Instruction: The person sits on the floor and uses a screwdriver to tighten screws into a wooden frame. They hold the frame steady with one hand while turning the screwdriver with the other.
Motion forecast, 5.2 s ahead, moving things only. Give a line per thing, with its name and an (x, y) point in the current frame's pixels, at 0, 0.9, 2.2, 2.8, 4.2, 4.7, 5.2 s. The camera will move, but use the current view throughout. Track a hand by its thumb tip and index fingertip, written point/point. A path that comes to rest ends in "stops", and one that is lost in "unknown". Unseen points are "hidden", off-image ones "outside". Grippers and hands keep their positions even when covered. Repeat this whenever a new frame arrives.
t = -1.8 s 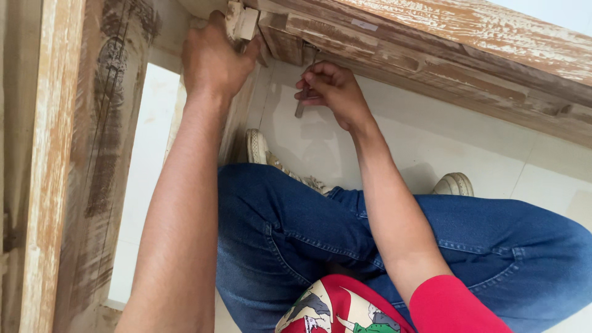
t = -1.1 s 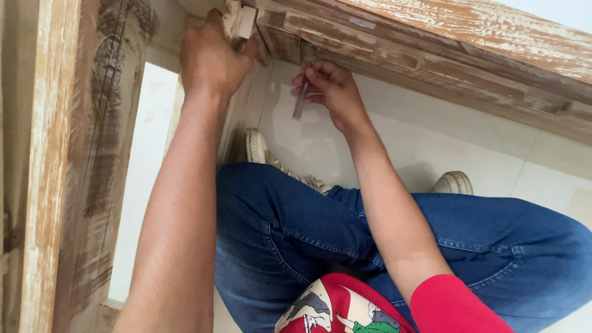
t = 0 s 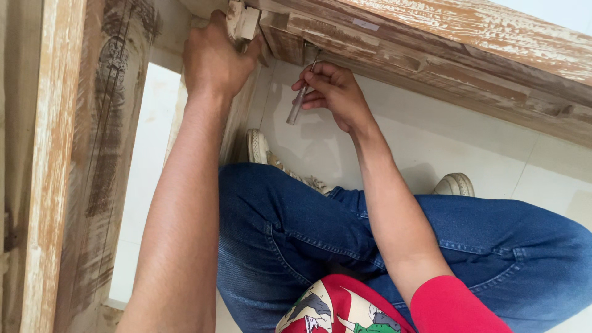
slim metal screwdriver tool: (302, 93) (302, 92) (311, 82) (301, 91) (307, 92) stops

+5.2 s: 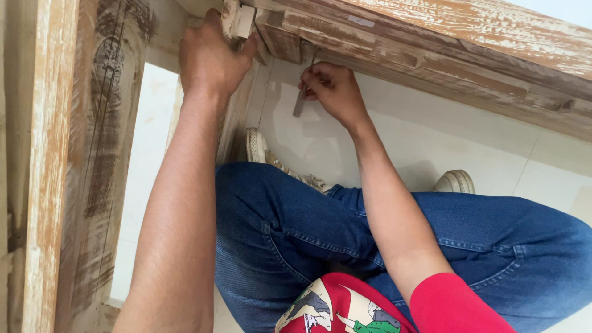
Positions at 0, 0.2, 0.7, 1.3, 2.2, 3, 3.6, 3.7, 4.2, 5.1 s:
slim metal screwdriver tool: (303, 89) (302, 91) (304, 91) (310, 84) (318, 76) (308, 92) (307, 85) (317, 74) (303, 92) (307, 90)
right hand: (305, 75)/(302, 84) (305, 75)/(300, 83) (307, 74)/(301, 82) (309, 74)/(307, 80) (314, 70)/(312, 75) (306, 77)/(302, 89) (312, 69)/(306, 78) (316, 65)/(311, 70) (305, 75)/(300, 85) (307, 79)/(303, 88)

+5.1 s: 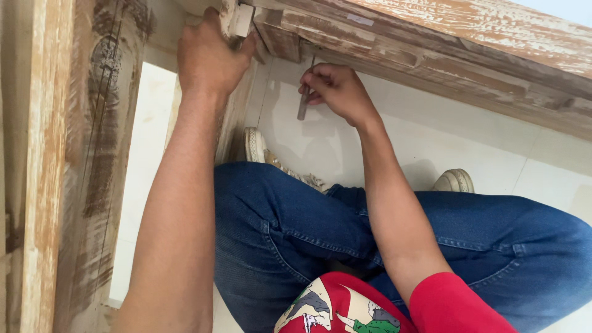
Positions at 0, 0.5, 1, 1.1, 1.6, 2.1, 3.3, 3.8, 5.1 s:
slim metal screwdriver tool: (306, 89) (307, 89) (316, 81) (307, 89) (304, 89) (318, 75) (318, 78) (308, 92) (309, 92)
right hand: (307, 77)/(302, 86) (309, 70)/(304, 82) (316, 73)/(310, 79) (308, 78)/(303, 87) (309, 71)/(303, 79) (318, 64)/(313, 66) (318, 66)/(316, 69) (309, 79)/(304, 86) (311, 74)/(306, 83)

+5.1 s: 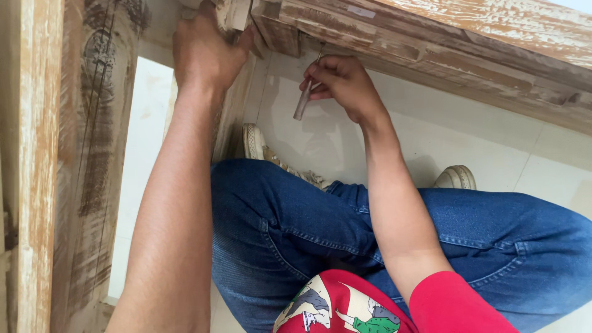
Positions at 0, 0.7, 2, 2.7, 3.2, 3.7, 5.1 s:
slim metal screwdriver tool: (308, 88) (312, 73) (309, 75) (305, 89) (310, 86) stops
right hand: (310, 69)/(306, 78) (313, 62)/(310, 67) (318, 50)/(308, 64) (306, 70)/(302, 80) (312, 66)/(307, 76) (310, 72)/(306, 78) (310, 80)/(308, 83)

